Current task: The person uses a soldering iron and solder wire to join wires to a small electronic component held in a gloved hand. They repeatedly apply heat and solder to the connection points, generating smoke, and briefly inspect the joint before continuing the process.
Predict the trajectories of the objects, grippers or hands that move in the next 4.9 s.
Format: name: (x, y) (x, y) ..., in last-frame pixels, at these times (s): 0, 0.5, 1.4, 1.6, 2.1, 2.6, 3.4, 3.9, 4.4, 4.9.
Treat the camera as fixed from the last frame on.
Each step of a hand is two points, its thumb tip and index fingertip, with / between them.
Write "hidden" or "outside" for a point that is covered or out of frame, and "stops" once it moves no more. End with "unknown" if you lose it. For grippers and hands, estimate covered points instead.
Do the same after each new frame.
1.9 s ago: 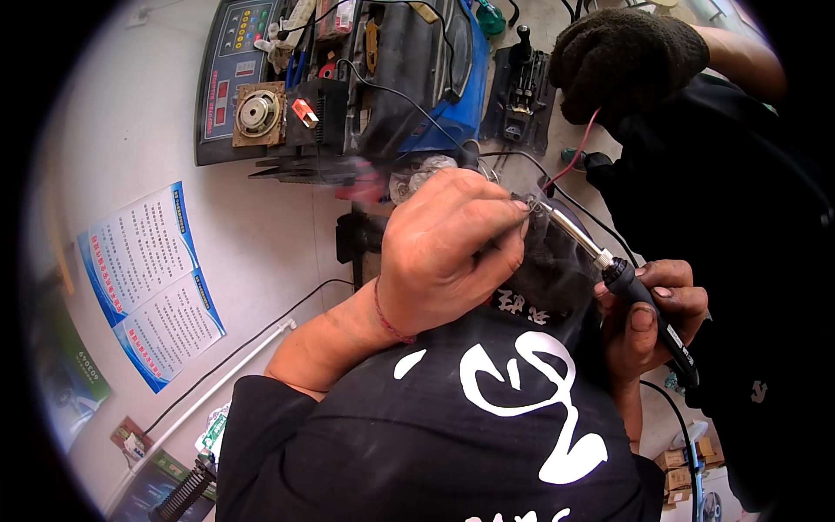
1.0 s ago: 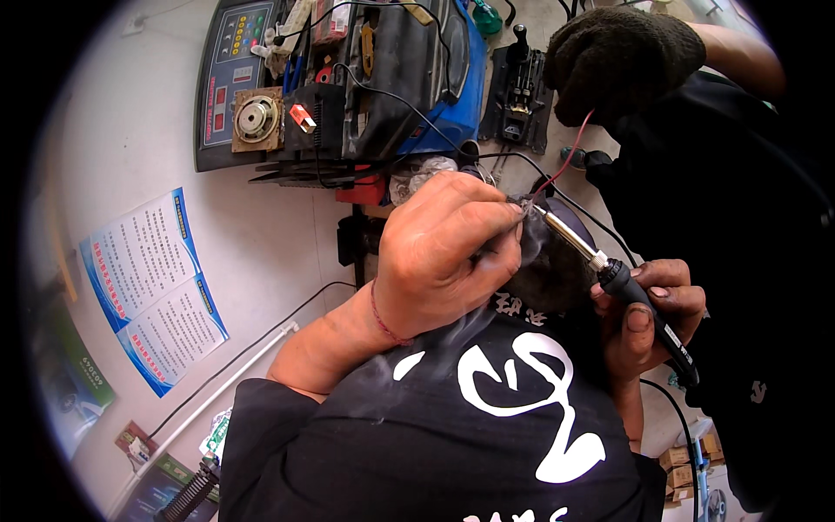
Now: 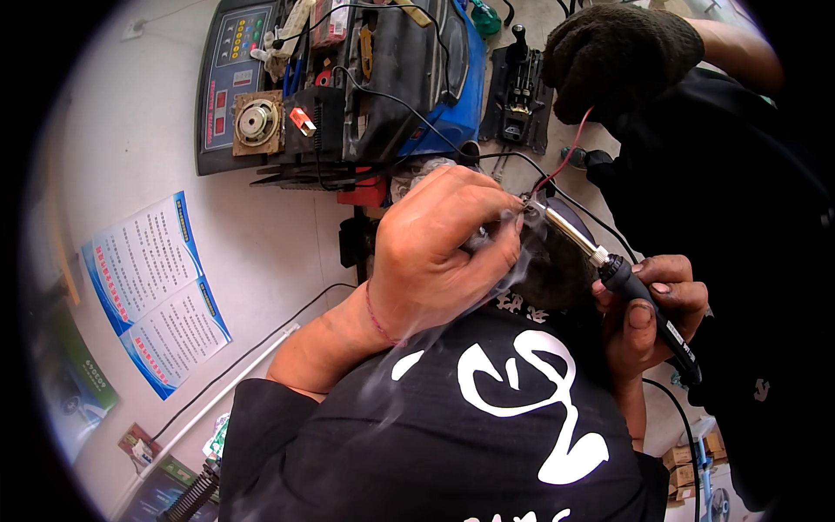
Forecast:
tube of solder wire: (476, 240) (467, 231) (498, 498) (474, 448) (430, 323) (407, 256) (409, 254) (413, 251) stops
left hand: (507, 225)/(512, 206) (505, 223)/(504, 200) outside outside (403, 331)/(400, 322) (433, 240)/(439, 225) (436, 233)/(443, 223) (435, 230)/(446, 221) stops
right hand: (636, 309)/(661, 287) (634, 306)/(661, 281) (633, 313)/(658, 290) (629, 312)/(657, 291) (622, 313)/(651, 288) stops

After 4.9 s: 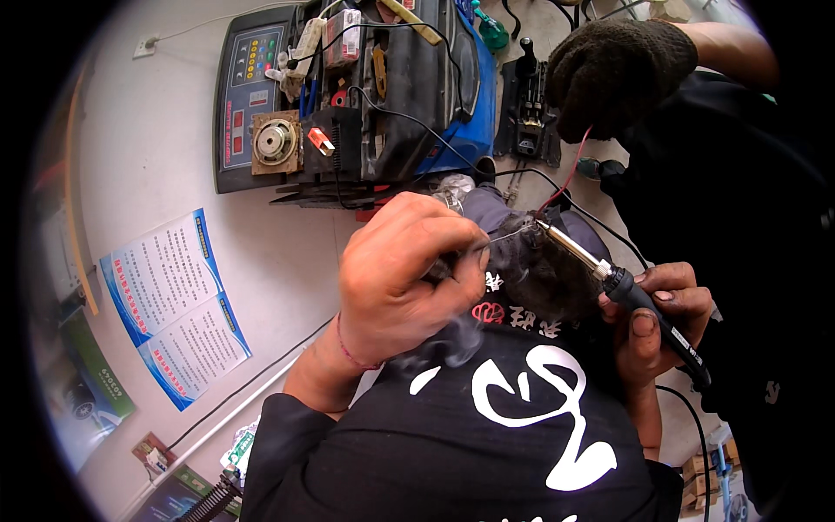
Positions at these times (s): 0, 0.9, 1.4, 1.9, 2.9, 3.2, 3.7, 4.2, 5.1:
tube of solder wire: (440, 270) (444, 271) (447, 269) (448, 262) (451, 267) (449, 270) (452, 268) (469, 277) (506, 244)
left hand: (462, 249)/(471, 237) (464, 245)/(476, 236) (470, 248)/(482, 235) (475, 242)/(482, 229) (473, 244)/(487, 234) (474, 247)/(484, 235) (472, 247)/(484, 234) (482, 257)/(494, 241) (502, 259)/(515, 246)

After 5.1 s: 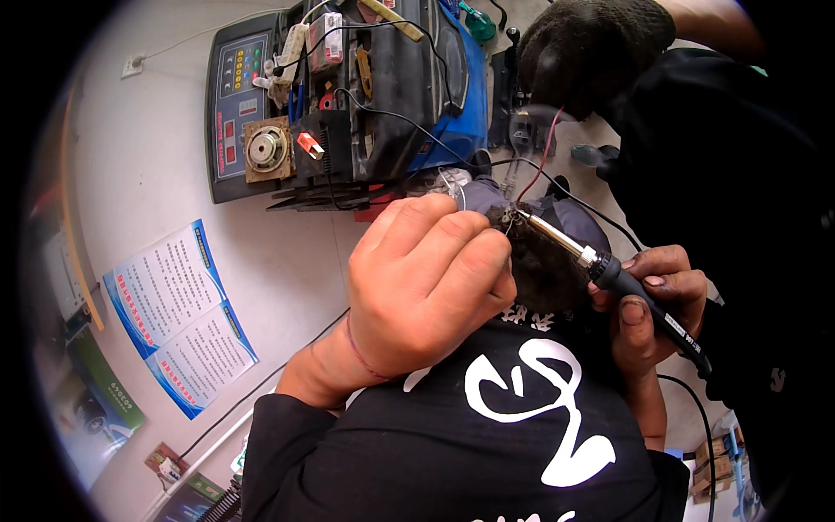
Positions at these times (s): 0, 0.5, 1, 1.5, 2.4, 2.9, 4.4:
left hand: (484, 252)/(493, 237) (486, 254)/(496, 237) (478, 242)/(495, 233) (479, 237)/(487, 227) (485, 234)/(497, 222) (489, 231)/(500, 217) (483, 228)/(487, 217)

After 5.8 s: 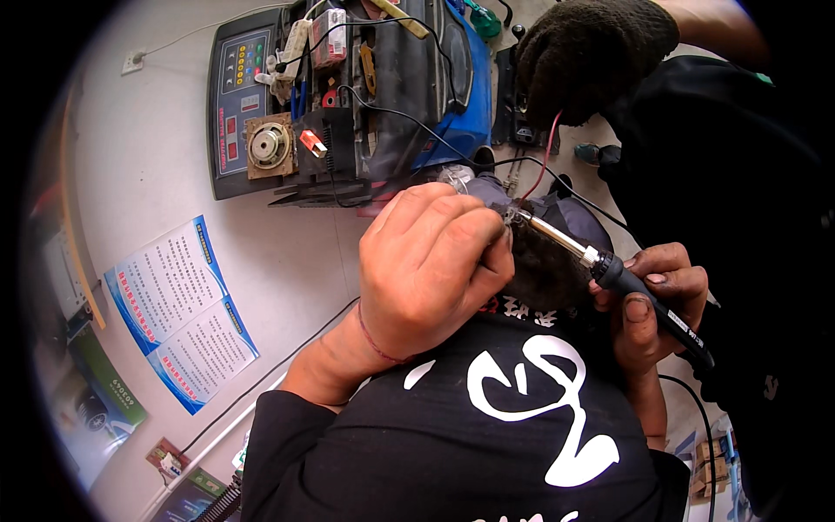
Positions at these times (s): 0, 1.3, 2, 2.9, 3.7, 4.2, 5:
black-handled soldering iron: (608, 270) (617, 268) (639, 260) (638, 262) (639, 267) stops
tube of solder wire: (483, 244) (483, 246) (495, 250) (490, 253) (492, 258) stops
left hand: (487, 228)/(491, 218) (493, 231)/(498, 218) (501, 238)/(494, 227) (500, 240)/(496, 225) (503, 244)/(501, 230) (500, 245)/(497, 236) (502, 246)/(499, 238)
right hand: (626, 305)/(658, 279) (644, 297)/(667, 272) (673, 275)/(677, 259) (673, 280)/(676, 261) (672, 286)/(678, 267) stops

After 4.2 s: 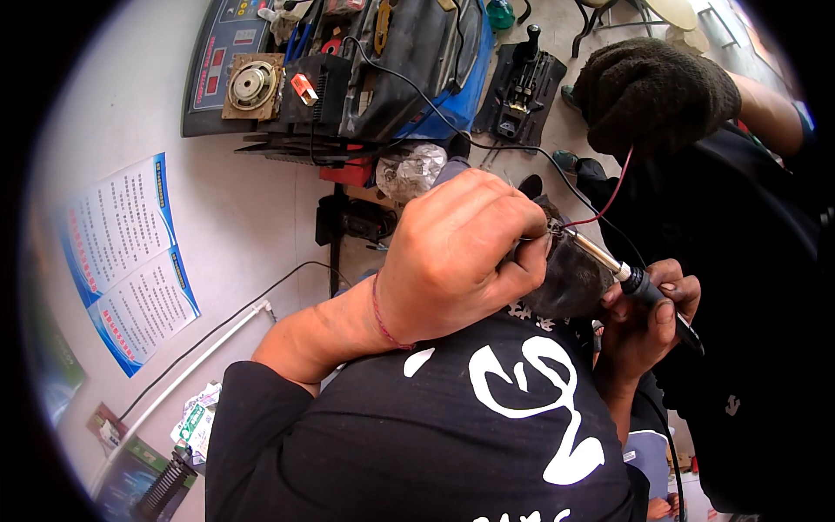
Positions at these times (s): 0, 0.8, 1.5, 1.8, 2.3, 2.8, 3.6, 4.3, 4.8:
black-handled soldering iron: (635, 283) (637, 286) (635, 291) (636, 291) (640, 294) (643, 289) (644, 286) (629, 302) (629, 300)
tube of solder wire: (514, 249) (516, 251) (523, 253) (524, 255) (529, 257) (532, 255) (533, 250) (521, 268) (523, 268)
left hand: (524, 233)/(534, 224) (526, 235)/(536, 226) (525, 241)/(538, 231) (527, 243)/(540, 234) (534, 244)/(548, 235) (536, 241)/(549, 235) (540, 233)/(550, 226) (534, 244)/(541, 239) (539, 247)/(545, 242)
right hand: (667, 307)/(669, 289) (668, 308)/(669, 291) (666, 312)/(668, 296) (667, 314)/(668, 295) (671, 315)/(671, 297) (672, 312)/(673, 296) (673, 309)/(674, 292) (648, 334)/(662, 315) (651, 324)/(665, 311)

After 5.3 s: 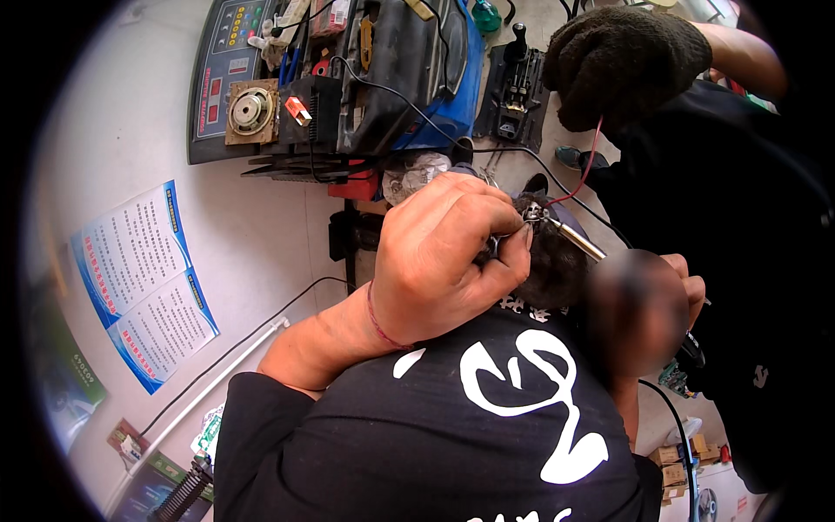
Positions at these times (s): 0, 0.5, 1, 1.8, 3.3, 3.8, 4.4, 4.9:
black-handled soldering iron: (624, 277) (623, 278) (601, 301) (645, 298) (719, 418) hidden (738, 342) (721, 348)
tube of solder wire: (491, 247) (482, 245) (481, 260) (479, 259) (409, 154) (426, 140) (405, 154) (489, 147)
left hand: (508, 227)/(509, 217) (504, 227)/(503, 218) (502, 239)/(504, 228) (500, 245)/(499, 233) (434, 162)/(434, 158) (454, 142)/(451, 141) (435, 173)/(432, 152) (525, 163)/(538, 135)
right hand: (647, 292)/(663, 283) (654, 297)/(664, 282) (604, 341)/(645, 318) (670, 330)/(673, 309) (717, 455)/(701, 420) unknown

